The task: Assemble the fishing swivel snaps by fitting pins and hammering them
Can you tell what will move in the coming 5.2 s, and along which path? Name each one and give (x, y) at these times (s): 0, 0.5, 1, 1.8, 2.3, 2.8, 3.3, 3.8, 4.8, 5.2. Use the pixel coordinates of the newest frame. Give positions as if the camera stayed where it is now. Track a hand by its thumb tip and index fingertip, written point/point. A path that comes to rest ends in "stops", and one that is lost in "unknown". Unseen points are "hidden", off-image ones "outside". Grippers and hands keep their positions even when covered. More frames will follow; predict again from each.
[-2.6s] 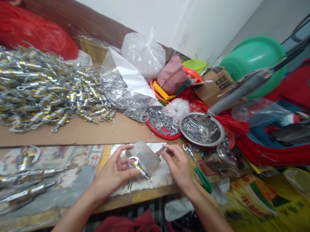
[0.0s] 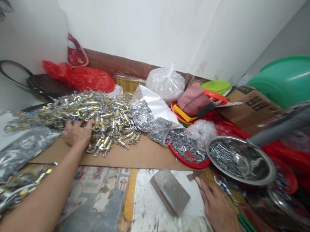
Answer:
wooden-handled hammer: (203, 191) (207, 196) (217, 204) stops
silver and brass swivel snap: hidden hidden hidden (138, 162) (136, 171) (137, 181) (164, 199) (172, 214) (171, 206) (174, 206)
bunch of swivel snaps: (81, 126) (132, 139) (149, 150) stops
left hand: (95, 119)/(86, 123) (130, 132)/(119, 133) (135, 151)/(132, 144) (144, 171)/(143, 164) (142, 172)/(135, 168) (136, 188)/(134, 182) (166, 202)/(164, 181) (165, 205)/(168, 207) (172, 205)/(161, 178) (176, 203)/(164, 174)
right hand: (202, 192)/(200, 181) (203, 191)/(200, 180) (196, 162)/(191, 156) (181, 145)/(180, 144) (192, 144)/(189, 143) (189, 166)/(186, 163) (172, 201)/(171, 196) (183, 227)/(173, 221) (188, 176)/(183, 173) (193, 153)/(188, 151)

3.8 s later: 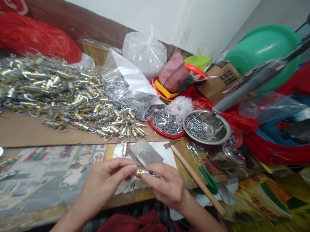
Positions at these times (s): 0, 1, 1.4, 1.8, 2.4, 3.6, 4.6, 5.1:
wooden-handled hammer: (192, 173) (192, 173) (192, 173) (192, 173) (192, 173) (178, 168) (190, 177) (190, 177)
left hand: (135, 167)/(138, 169) (142, 167)/(135, 148) (146, 165)/(138, 145) (144, 166)/(137, 145) (144, 167)/(135, 142) (144, 168)/(134, 145) (142, 168)/(144, 160) (142, 168)/(145, 162)
right hand: (150, 180)/(140, 178) (161, 143)/(157, 142) (169, 126)/(165, 124) (159, 143)/(157, 145) (145, 158)/(139, 154) (176, 171)/(171, 156) (163, 137)/(161, 130) (147, 165)/(145, 142)

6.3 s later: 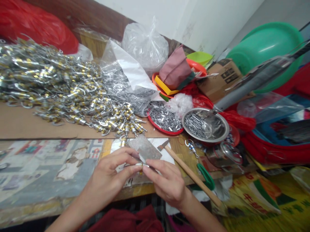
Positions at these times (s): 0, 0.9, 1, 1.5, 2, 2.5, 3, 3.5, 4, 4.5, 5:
wooden-handled hammer: (188, 170) (188, 170) (188, 170) (188, 170) (188, 170) (178, 159) (173, 171) (190, 171) stops
silver and brass swivel snap: (141, 166) (141, 167) (141, 165) (142, 165) (141, 166) (142, 166) (142, 167) (145, 165) (145, 162) (145, 165) (152, 171)
left hand: (139, 165)/(141, 170) (142, 164)/(133, 142) (142, 164)/(133, 141) (143, 164)/(133, 141) (143, 164)/(133, 141) (143, 164)/(132, 140) (144, 164)/(130, 138) (143, 164)/(143, 165) (142, 163)/(144, 157) (143, 166)/(150, 167) (146, 171)/(152, 171)
right hand: (154, 174)/(142, 170) (172, 126)/(167, 123) (166, 130)/(162, 129) (147, 156)/(141, 161) (154, 150)/(148, 147) (179, 164)/(174, 153) (176, 176)/(167, 160) (174, 134)/(170, 130) (159, 137)/(157, 135) (151, 164)/(144, 168) (154, 177)/(153, 168)

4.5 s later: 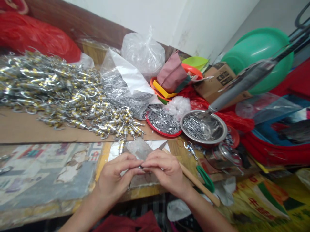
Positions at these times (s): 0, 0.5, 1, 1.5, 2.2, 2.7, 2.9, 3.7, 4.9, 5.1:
wooden-handled hammer: (189, 175) (189, 175) (189, 175) (189, 175) (189, 175) (189, 175) (189, 175) (182, 164) (184, 169) (184, 169)
silver and brass swivel snap: (141, 167) (148, 173) (146, 173) (140, 169) (139, 166) (137, 163) (135, 163) (139, 166) hidden hidden
left hand: (140, 167)/(147, 169) (142, 172)/(148, 172) (142, 169)/(144, 175) (142, 171)/(134, 151) (141, 166)/(130, 144) stops
right hand: (147, 165)/(140, 169) (150, 178)/(149, 169) (159, 181)/(147, 180) (153, 156)/(150, 153) (169, 124)/(167, 123) (143, 162)/(134, 162) (145, 165)/(135, 163) (176, 164)/(172, 152) (163, 125)/(162, 124) (165, 123)/(164, 121)

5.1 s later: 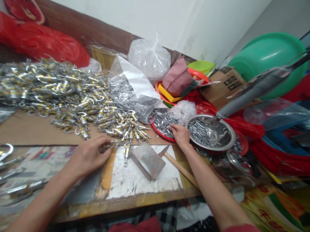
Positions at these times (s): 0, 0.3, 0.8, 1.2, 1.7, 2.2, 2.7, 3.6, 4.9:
silver and brass swivel snap: (111, 144) (136, 154) (142, 166) (143, 167) (150, 169) (147, 173) (144, 172) stops
left hand: (113, 148)/(115, 144) (137, 154)/(135, 139) (145, 169)/(147, 160) (143, 169)/(147, 161) (146, 170)/(147, 167) (145, 172)/(148, 178) (148, 175)/(139, 151) (146, 175)/(140, 146) (146, 176)/(140, 146)
right hand: (171, 127)/(169, 125) (173, 127)/(173, 125) (150, 164)/(144, 167) (149, 164)/(145, 169) (157, 180)/(149, 178) (155, 179)/(147, 179) (152, 170)/(150, 169) (163, 149)/(157, 149) (149, 164)/(141, 164)

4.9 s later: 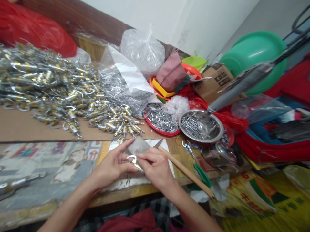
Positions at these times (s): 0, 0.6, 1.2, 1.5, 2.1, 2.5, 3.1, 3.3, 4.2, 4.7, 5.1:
wooden-handled hammer: (183, 169) (173, 158) (147, 154) (147, 157) (181, 171) (175, 175) (180, 163) stops
left hand: (139, 168)/(134, 140) (140, 168)/(133, 140) (139, 169)/(135, 144) (139, 168)/(135, 142) (140, 167)/(134, 140) (140, 168)/(133, 140) (137, 164)/(138, 163) (136, 165)/(138, 165) (138, 164)/(141, 159) (137, 164)/(138, 167) (136, 168)/(140, 172)
right hand: (142, 157)/(135, 157) (168, 159)/(167, 153) (138, 158)/(138, 154) (137, 158)/(136, 155) (174, 172)/(165, 157) (171, 173)/(161, 159) (164, 128)/(160, 127) (163, 124)/(160, 125) (143, 161)/(142, 162) (151, 173)/(139, 171) (151, 172)/(140, 171)

